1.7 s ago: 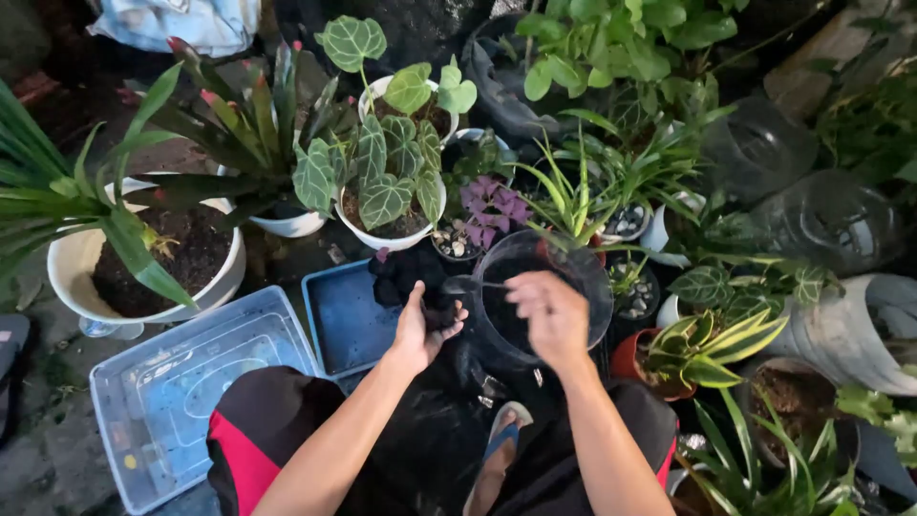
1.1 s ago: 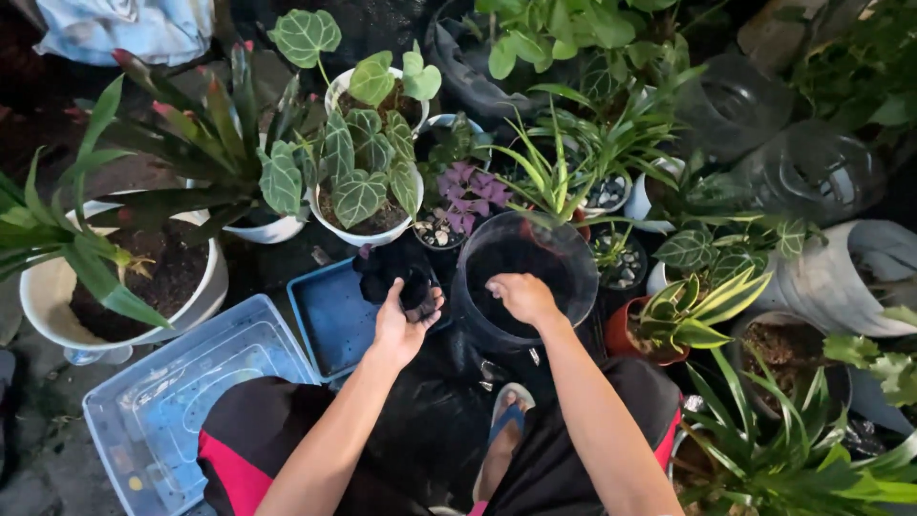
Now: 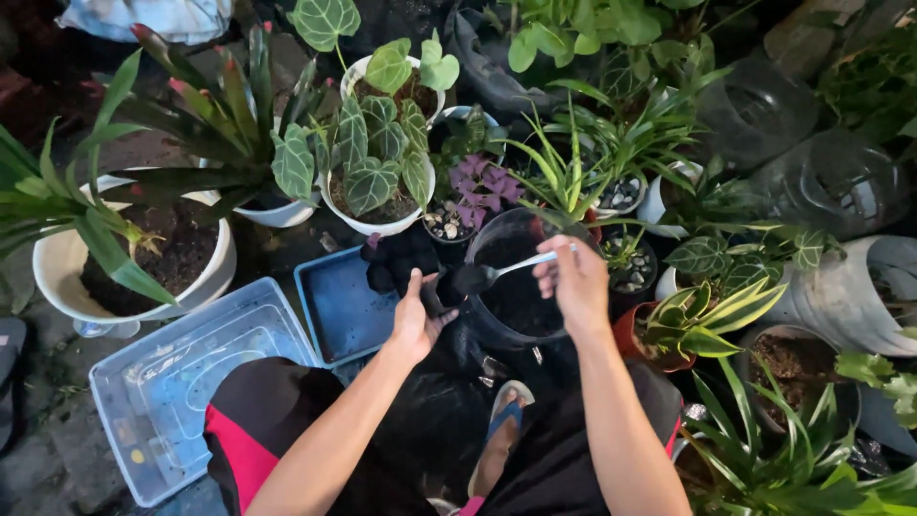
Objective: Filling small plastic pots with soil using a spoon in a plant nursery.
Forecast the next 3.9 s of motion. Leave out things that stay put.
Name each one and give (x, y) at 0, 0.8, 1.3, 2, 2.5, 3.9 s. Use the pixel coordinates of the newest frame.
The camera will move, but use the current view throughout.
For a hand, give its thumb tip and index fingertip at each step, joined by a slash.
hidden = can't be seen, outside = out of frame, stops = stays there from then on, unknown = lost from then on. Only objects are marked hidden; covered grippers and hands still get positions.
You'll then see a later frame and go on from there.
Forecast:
small black plastic pot: (438, 294) (435, 298) (434, 297) (433, 296) (428, 302) (428, 319)
metal spoon: (509, 268) (457, 292) (452, 285) (447, 300) (460, 299) (467, 331)
left hand: (415, 268)/(439, 274) (408, 270)/(437, 283) (410, 267)/(435, 281) (409, 271)/(427, 281) (413, 275)/(419, 286) (402, 290)/(431, 294)
right hand: (562, 241)/(541, 249) (480, 297)/(472, 296) (475, 298)/(467, 299) (464, 303)/(460, 304) (487, 295)/(473, 296) (476, 335)/(473, 329)

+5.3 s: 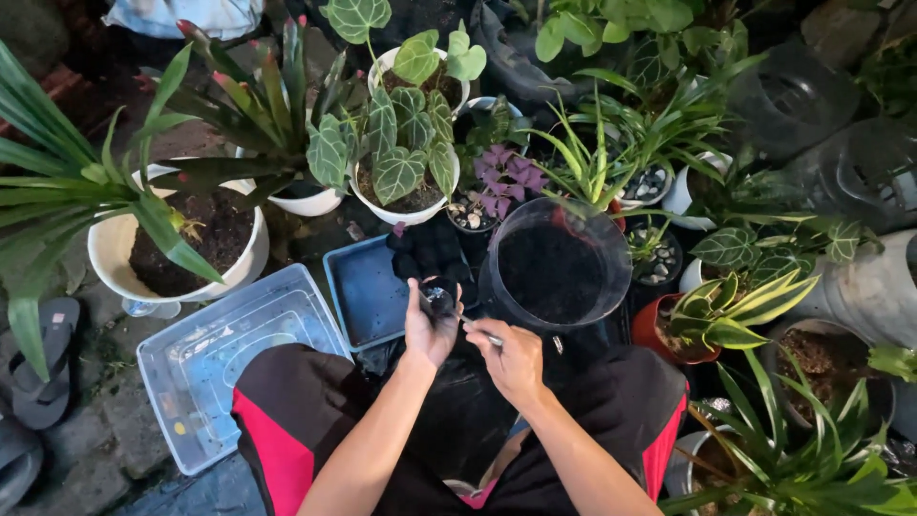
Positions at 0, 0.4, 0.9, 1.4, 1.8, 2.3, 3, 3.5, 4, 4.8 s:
metal spoon: (464, 320) (476, 305) (488, 309) (480, 308) (490, 300) (481, 303) (481, 303) (484, 299) (482, 303) (511, 291)
left hand: (410, 276)/(430, 280) (418, 276)/(431, 279) (419, 277)/(450, 291) (424, 279)/(434, 292) (428, 273)/(471, 300) (421, 273)/(441, 275) (424, 279)/(436, 278) (423, 278)/(446, 285) (424, 278)/(432, 280) (415, 277)/(433, 280)
right hand: (463, 335)/(468, 324) (496, 315)/(488, 315) (521, 295)/(506, 303) (510, 302)/(498, 307) (534, 295)/(514, 300) (517, 297)/(503, 302) (516, 296)/(504, 302) (523, 295)/(506, 300) (522, 295)/(504, 301) (576, 289)/(543, 290)

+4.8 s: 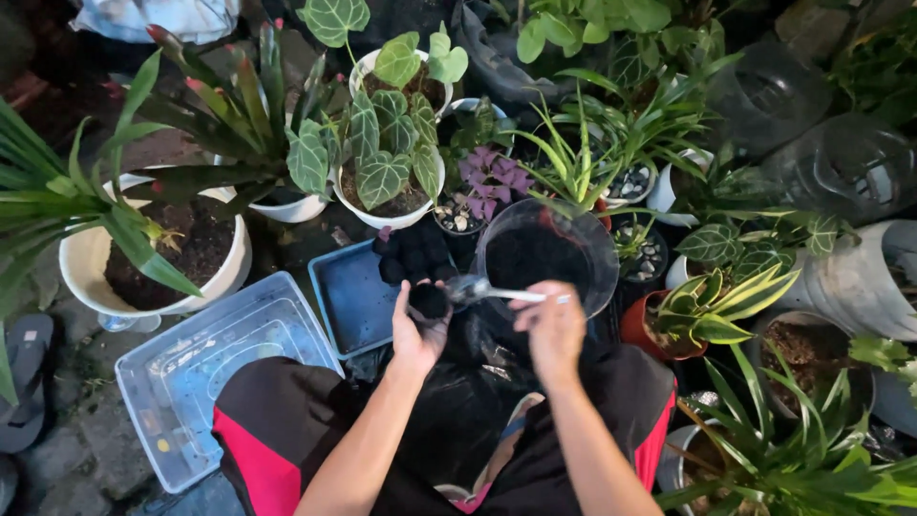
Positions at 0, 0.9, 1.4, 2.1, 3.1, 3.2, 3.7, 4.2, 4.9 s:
metal spoon: (500, 292) (520, 270) (527, 261) (502, 277) (466, 300) (470, 299) (493, 280) (474, 302) (471, 301)
right hand: (564, 289)/(532, 291) (534, 251)/(531, 252) (549, 241)/(536, 252) (560, 274)/(534, 272) (487, 321)/(478, 319) (500, 306)/(494, 324) (542, 286)/(518, 284) (505, 303)/(496, 307) (503, 300)/(490, 304)

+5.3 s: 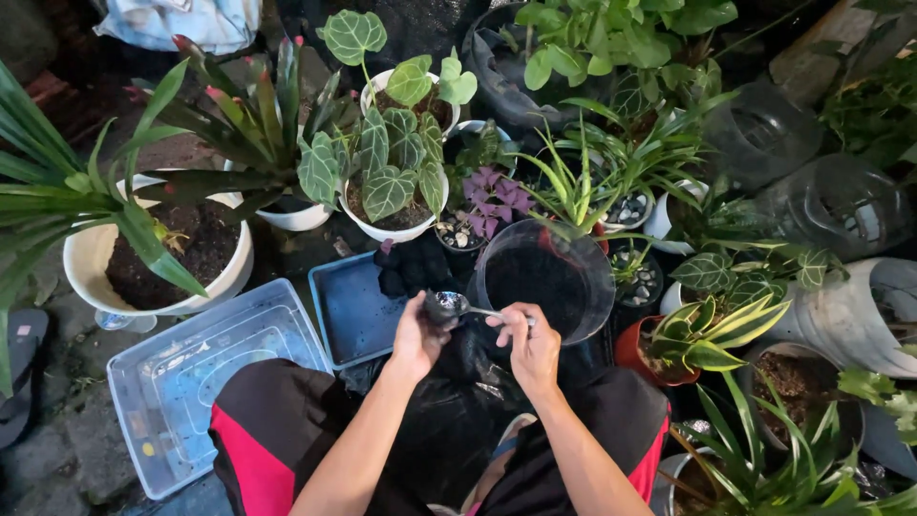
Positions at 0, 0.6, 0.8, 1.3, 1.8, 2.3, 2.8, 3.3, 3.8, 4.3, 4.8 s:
metal spoon: (481, 311) (478, 313) (476, 317) (475, 316) (474, 315) (475, 316) (474, 309) (506, 305) (532, 303) (550, 283) (502, 297)
left hand: (423, 289)/(433, 300) (423, 290)/(432, 283) (419, 283)/(446, 291) (424, 295)/(431, 299) (413, 293)/(427, 291) (413, 291)/(423, 300) (415, 292)/(423, 301) (414, 295)/(421, 301) (403, 294)/(435, 304) (411, 289)/(428, 297) (418, 291)/(436, 295)
right hand: (517, 309)/(504, 314) (517, 307)/(499, 313) (517, 307)/(499, 314) (512, 306)/(497, 312) (511, 304)/(496, 312) (514, 303)/(498, 312) (512, 299)/(497, 306) (541, 283)/(540, 289) (534, 291)/(528, 302) (597, 269)/(575, 277) (543, 287)/(520, 291)

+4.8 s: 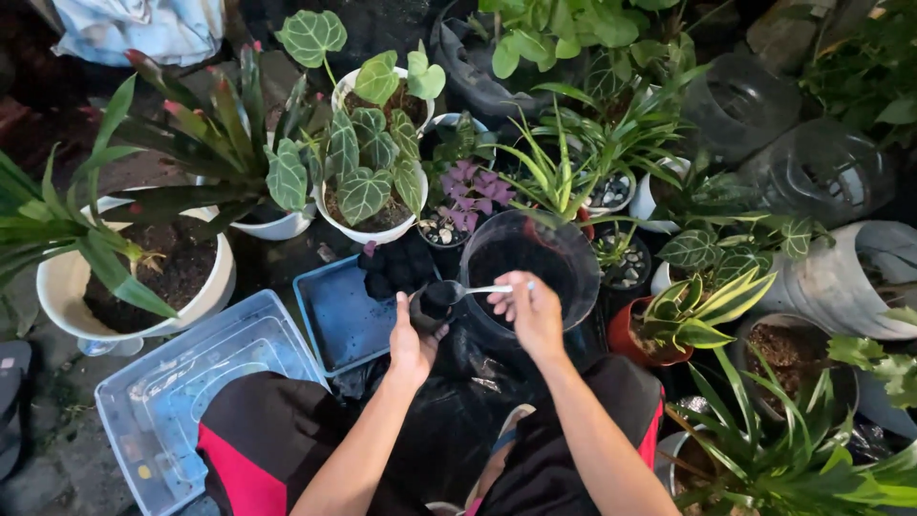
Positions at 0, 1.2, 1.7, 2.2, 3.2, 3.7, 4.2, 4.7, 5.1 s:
metal spoon: (481, 290) (515, 271) (511, 277) (508, 281) (532, 270) (473, 299) (473, 291) (491, 287) (502, 285)
right hand: (521, 276)/(499, 282) (537, 276)/(530, 274) (507, 293)/(503, 285) (529, 266)/(517, 274) (578, 256)/(554, 261) (496, 297)/(480, 299) (512, 293)/(492, 293) (549, 281)/(519, 283) (602, 277)/(584, 276)

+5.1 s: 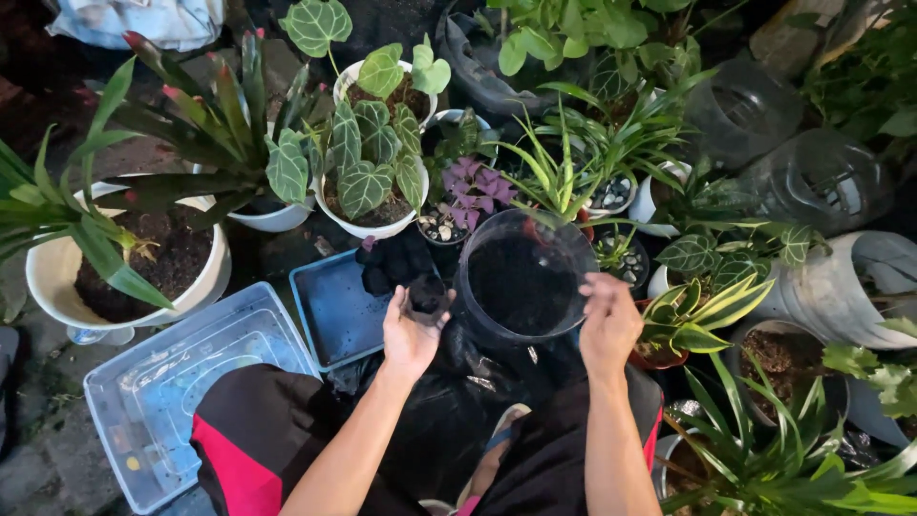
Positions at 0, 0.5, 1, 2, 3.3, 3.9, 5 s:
small black plastic pot: (426, 300) (430, 310) (436, 322) (436, 315) (448, 307) (441, 304) (443, 301)
metal spoon: (505, 287) (518, 284) (489, 288) (482, 304) (493, 305) (484, 302) (484, 299)
left hand: (396, 283)/(417, 283) (399, 287)/(428, 297) (413, 290)/(439, 306) (416, 294)/(429, 294) (472, 329)/(454, 286) (464, 321)/(434, 285) (459, 323)/(435, 275)
right hand: (606, 283)/(588, 281) (577, 284)/(549, 283) (540, 287)/(515, 287) (531, 292)/(510, 298) (544, 289)/(520, 303) (532, 292)/(511, 300) (533, 290)/(511, 296)

